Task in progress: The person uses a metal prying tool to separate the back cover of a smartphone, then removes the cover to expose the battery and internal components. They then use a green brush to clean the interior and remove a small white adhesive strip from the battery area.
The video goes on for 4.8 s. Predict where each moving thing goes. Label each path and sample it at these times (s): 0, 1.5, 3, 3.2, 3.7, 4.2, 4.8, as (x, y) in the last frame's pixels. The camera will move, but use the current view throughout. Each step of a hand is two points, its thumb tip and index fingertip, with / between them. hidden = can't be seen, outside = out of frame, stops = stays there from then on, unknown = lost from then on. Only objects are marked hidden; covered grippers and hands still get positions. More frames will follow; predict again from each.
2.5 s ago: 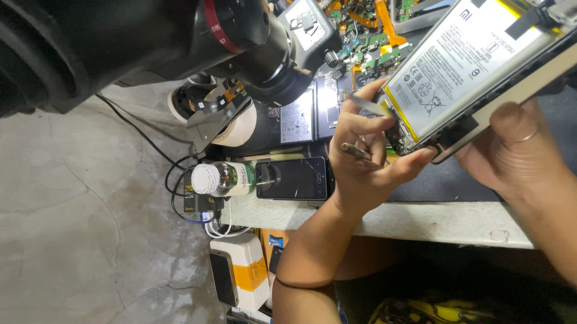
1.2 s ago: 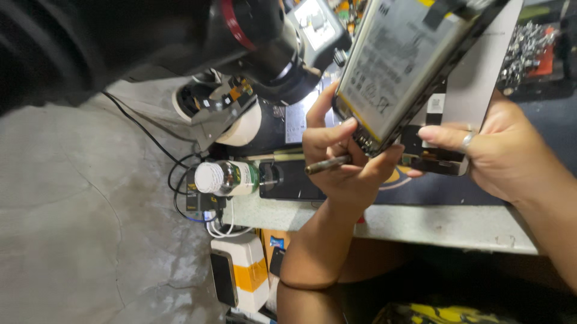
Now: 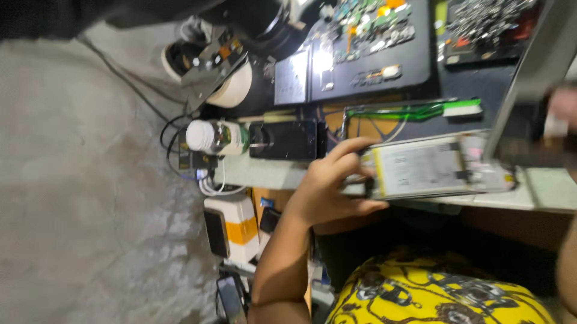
smartphone frame with white battery: (437, 167) (441, 152) stops
silver-backed phone screen panel: (536, 86) (473, 171) (456, 168) (454, 167) (452, 155) (453, 152) (471, 154)
metal prying knife: hidden hidden hidden hidden (356, 234) (361, 239) (328, 194)
green toothbrush: (415, 111) (415, 105) (370, 156) (386, 160) (380, 195) (411, 215) (341, 153)
left hand: (382, 206)/(368, 172) (370, 119)/(374, 112) (360, 183)/(367, 163) (367, 180)/(378, 160) (354, 216)/(364, 195) (380, 231)/(395, 213) (329, 177)/(337, 160)
right hand: (496, 142)/(496, 111) (498, 200)/(512, 135) (494, 198)/(525, 138) (492, 196)/(495, 164) (499, 188)/(499, 157) (500, 185)/(499, 155) (515, 198)/(522, 168)

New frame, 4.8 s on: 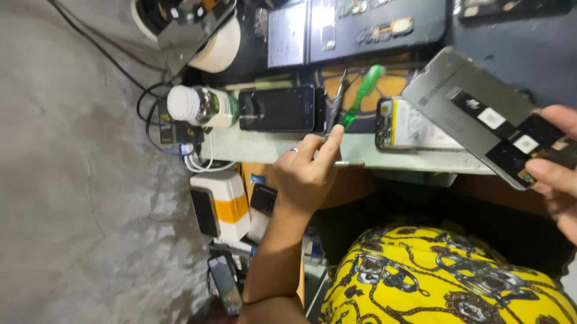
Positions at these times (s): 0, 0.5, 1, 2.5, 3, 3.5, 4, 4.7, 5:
silver-backed phone screen panel: (487, 117) outside outside outside outside (444, 7) (398, 40) outside outside
metal prying knife: (334, 164) (392, 99) outside outside outside (327, 7) (270, 8) outside outside
green toothbrush: (350, 117) (414, 82) (420, 74) stops
left hand: (335, 145)/(345, 125) (397, 83)/(405, 70) outside (443, 4)/outside outside outside outside outside outside
right hand: (533, 164)/(543, 132) (553, 39)/outside outside (471, 27)/outside (458, 81)/(451, 50) (446, 88)/(437, 63) (417, 77)/(410, 66) outside outside

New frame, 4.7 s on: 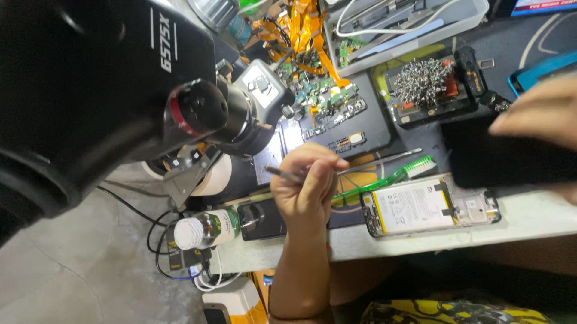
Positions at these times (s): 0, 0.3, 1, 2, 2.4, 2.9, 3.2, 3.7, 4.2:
smartphone frame with white battery: (431, 204) (431, 204) (431, 204) (431, 204) (431, 204) (426, 229) (425, 243) (432, 244) (432, 244)
silver-backed phone screen panel: (509, 151) (559, 39) (541, 88) hidden hidden hidden hidden hidden hidden
metal prying knife: (288, 176) (315, 168) (327, 171) (327, 173) (303, 184) (302, 294) (336, 291) (343, 289) (380, 201)
left hand: (319, 162)/(326, 164) (351, 161)/(354, 163) (363, 168)/(367, 164) (361, 171)/(364, 171) (315, 186)/(351, 186) outside/(337, 265) (357, 305)/(344, 278) (348, 282)/(344, 286) (359, 220)/(365, 199)
right hand: (522, 180)/(490, 122) (518, 124)/(505, 71) (491, 131)/(493, 74) (455, 204)/(468, 151) (458, 244)/(473, 194) (461, 247)/(468, 198) (464, 261)/(460, 218) (466, 254)/(456, 219) (465, 257)/(479, 235)

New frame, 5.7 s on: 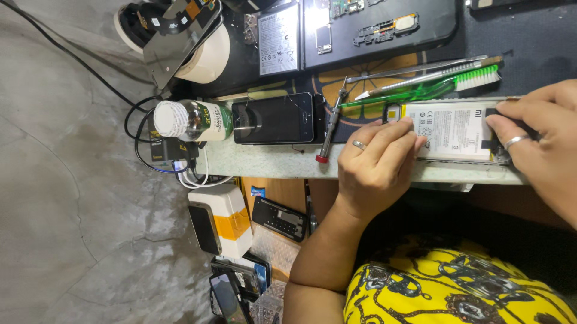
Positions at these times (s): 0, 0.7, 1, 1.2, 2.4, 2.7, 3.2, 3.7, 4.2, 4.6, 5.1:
right hand: (496, 124)/(507, 116) (493, 114)/(506, 113) (488, 124)/(507, 124) (488, 125)/(509, 126) (496, 120)/(511, 119) (499, 116)/(513, 111) (489, 124)/(495, 114) (483, 124)/(501, 120) (492, 121)/(513, 128) (523, 121)/(528, 121) (527, 144)/(487, 108)

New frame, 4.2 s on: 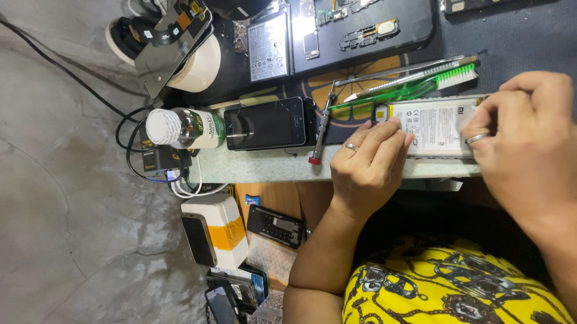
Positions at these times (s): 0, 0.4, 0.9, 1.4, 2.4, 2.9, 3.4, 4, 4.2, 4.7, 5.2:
smartphone frame with white battery: (449, 127) (451, 129) (458, 133) (468, 154) (464, 137) (468, 139) (462, 139) (460, 137) (462, 135) (462, 131) (464, 130)
small white adhesive strip: hidden hidden hidden hidden hidden hidden hidden (479, 155) (481, 159) (482, 175) (475, 183)
left hand: (411, 133)/(402, 130) (411, 135)/(402, 134) (408, 138)/(402, 135) (433, 181)/(427, 151) (444, 172)/(450, 151) (471, 182)/(460, 139) (471, 175)/(477, 163) (473, 177)/(479, 167) (471, 178)/(481, 169) (466, 190)/(478, 183) (465, 219)/(480, 213)
right hand: (474, 117)/(493, 123) (504, 117)/(508, 117) (508, 138)/(468, 105) (513, 166)/(499, 142) (493, 190)/(476, 166) (496, 187)/(481, 167) (499, 186)/(490, 167) (465, 222)/(503, 158) (464, 213)/(502, 156) (463, 202)/(510, 148) (468, 203)/(489, 156)

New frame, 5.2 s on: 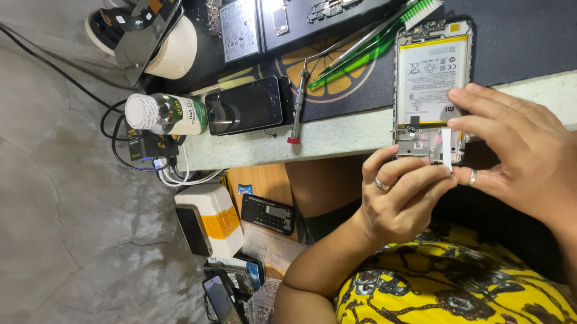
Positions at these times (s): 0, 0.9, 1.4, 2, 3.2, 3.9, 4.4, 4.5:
smartphone frame with white battery: (432, 95) (427, 100) (425, 110) (428, 106) (416, 109) stops
small white adhesive strip: (446, 148) (444, 153) (445, 153) (452, 149) (435, 143) stops
left hand: (439, 186)/(452, 177) (430, 188)/(448, 178) (437, 148)/(440, 142) (437, 160)/(443, 144) (432, 157)/(440, 151) (435, 162)/(446, 160) (441, 167)/(451, 161) (442, 167)/(453, 162)
right hand: (444, 171)/(458, 119) (449, 172)/(447, 148) (450, 171)/(450, 152) (468, 162)/(462, 164) (444, 183)/(469, 135) (455, 169)/(446, 140) (453, 161)/(445, 141) (453, 162)/(444, 145)

